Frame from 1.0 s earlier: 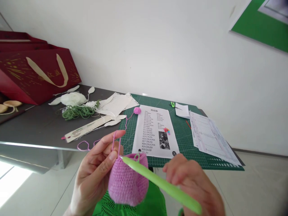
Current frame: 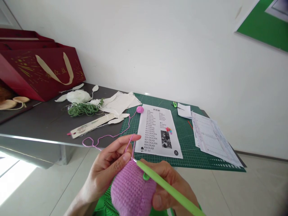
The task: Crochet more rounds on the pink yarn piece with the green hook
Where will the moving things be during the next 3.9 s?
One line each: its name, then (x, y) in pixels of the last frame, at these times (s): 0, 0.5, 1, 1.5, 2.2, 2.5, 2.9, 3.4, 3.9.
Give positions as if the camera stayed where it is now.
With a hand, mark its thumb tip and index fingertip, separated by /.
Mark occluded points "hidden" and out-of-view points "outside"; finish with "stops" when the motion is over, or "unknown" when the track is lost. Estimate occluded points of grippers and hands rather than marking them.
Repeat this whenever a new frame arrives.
pink crocheted piece: (133, 190) (128, 193) (131, 193) (134, 193) (134, 208) (141, 202) (143, 199) (148, 202) (153, 213)
green crochet hook: (166, 186) (162, 190) (161, 192) (164, 191) (159, 206) (166, 207) (171, 201) (175, 207) (183, 214)
left hand: (133, 151)/(139, 137) (128, 153)/(137, 139) (128, 157)/(135, 143) (129, 159)/(135, 144) (140, 182)/(147, 157) (148, 186)/(146, 151) (145, 179)/(141, 147) (154, 178)/(150, 145) (158, 185)/(151, 149)
right hand: (156, 213)/(144, 202) outside/(143, 212) (148, 214)/(143, 196) (142, 209)/(144, 190) (142, 203)/(138, 195) (159, 187)/(150, 191) (159, 174)/(153, 185) (161, 178)/(152, 183) (167, 211)/(159, 196)

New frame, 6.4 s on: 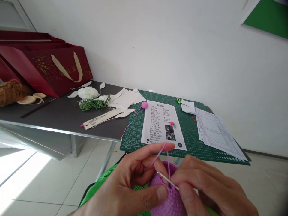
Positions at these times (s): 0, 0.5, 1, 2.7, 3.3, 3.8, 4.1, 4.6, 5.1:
pink crocheted piece: (167, 193) (172, 199) (172, 192) (180, 194) (187, 202) (183, 201) (177, 178) (181, 178) (189, 202)
green crochet hook: hidden hidden hidden (217, 214) (218, 215) (215, 202) (200, 198) (203, 204) outside
left hand: (171, 191)/(175, 145) (175, 200)/(181, 157) (171, 178)/(174, 146) (177, 167)/(174, 140) (186, 185)/(188, 155) (186, 180)/(184, 151) (181, 165)/(172, 143) (183, 171)/(177, 147) (192, 186)/(188, 156)

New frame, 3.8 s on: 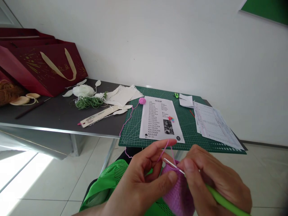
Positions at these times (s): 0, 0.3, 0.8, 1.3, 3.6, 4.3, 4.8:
pink crocheted piece: (178, 189) (172, 168) (176, 168) (183, 190) (185, 180) (185, 183) (182, 192)
green crochet hook: (208, 188) (194, 186) (197, 191) (211, 203) hidden (221, 189) (214, 198)
left hand: (180, 170)/(179, 142) (177, 156)/(168, 136) (178, 161)/(173, 139) (186, 175)/(183, 147) (178, 157)/(187, 147) (184, 173)/(164, 122) (187, 182)/(166, 124)
right hand: (184, 159)/(187, 182) (178, 156)/(178, 175) (184, 176)/(178, 163) (199, 177)/(188, 182) unknown

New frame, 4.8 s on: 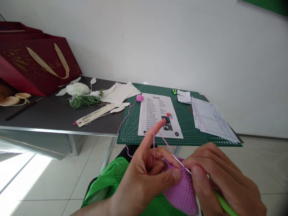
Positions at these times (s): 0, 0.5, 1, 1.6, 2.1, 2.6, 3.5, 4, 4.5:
pink crocheted piece: (181, 187) (178, 189) (176, 195) (179, 197) (184, 197) (181, 190) (171, 182) (170, 197) (170, 197)
green crochet hook: (212, 192) (207, 193) (215, 196) (219, 201) (235, 199) (226, 205) hidden hidden (205, 204)
left hand: (185, 178)/(163, 120) (179, 169)/(156, 121) (180, 177)/(167, 126) (184, 182)/(173, 126) (188, 184)/(180, 128) (187, 175)/(175, 123) (177, 167)/(160, 123) (179, 179)/(168, 129) (176, 186)/(170, 133)
right hand: (190, 163)/(184, 173) (189, 164)/(183, 173) (194, 174)/(185, 181) (199, 173)/(195, 194) (209, 190)/(196, 191) (206, 180)/(191, 185) unknown

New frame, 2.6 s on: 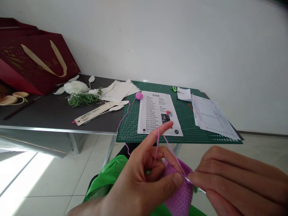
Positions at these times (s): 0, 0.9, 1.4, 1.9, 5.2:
pink crocheted piece: (179, 189) (169, 181) (168, 197) (167, 197) (171, 176)
green crochet hook: (225, 205) hidden hidden (204, 205) (206, 197)
left hand: (186, 174)/(173, 121) (175, 166)/(158, 121) (177, 178)/(167, 127) (174, 186)/(168, 131) (158, 148)/(167, 137)

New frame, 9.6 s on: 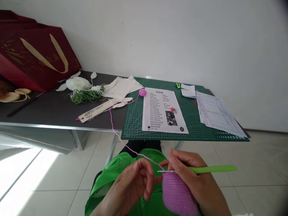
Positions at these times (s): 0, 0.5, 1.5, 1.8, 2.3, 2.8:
pink crocheted piece: (179, 193) (174, 190) (168, 178) (168, 176) (171, 174) (172, 170)
green crochet hook: (200, 170) (199, 177) (197, 193) (198, 190) (201, 192) (203, 195)
left hand: (140, 160)/(151, 182) (131, 151)/(142, 150) (162, 154)/(165, 162) (156, 147)/(160, 145) (175, 164)/(172, 141) (177, 160)/(173, 138)
right hand: (170, 156)/(173, 177) (166, 158)/(174, 179) (173, 157)/(169, 169) (176, 155)/(172, 166) (179, 156)/(175, 170) (182, 157)/(177, 163)

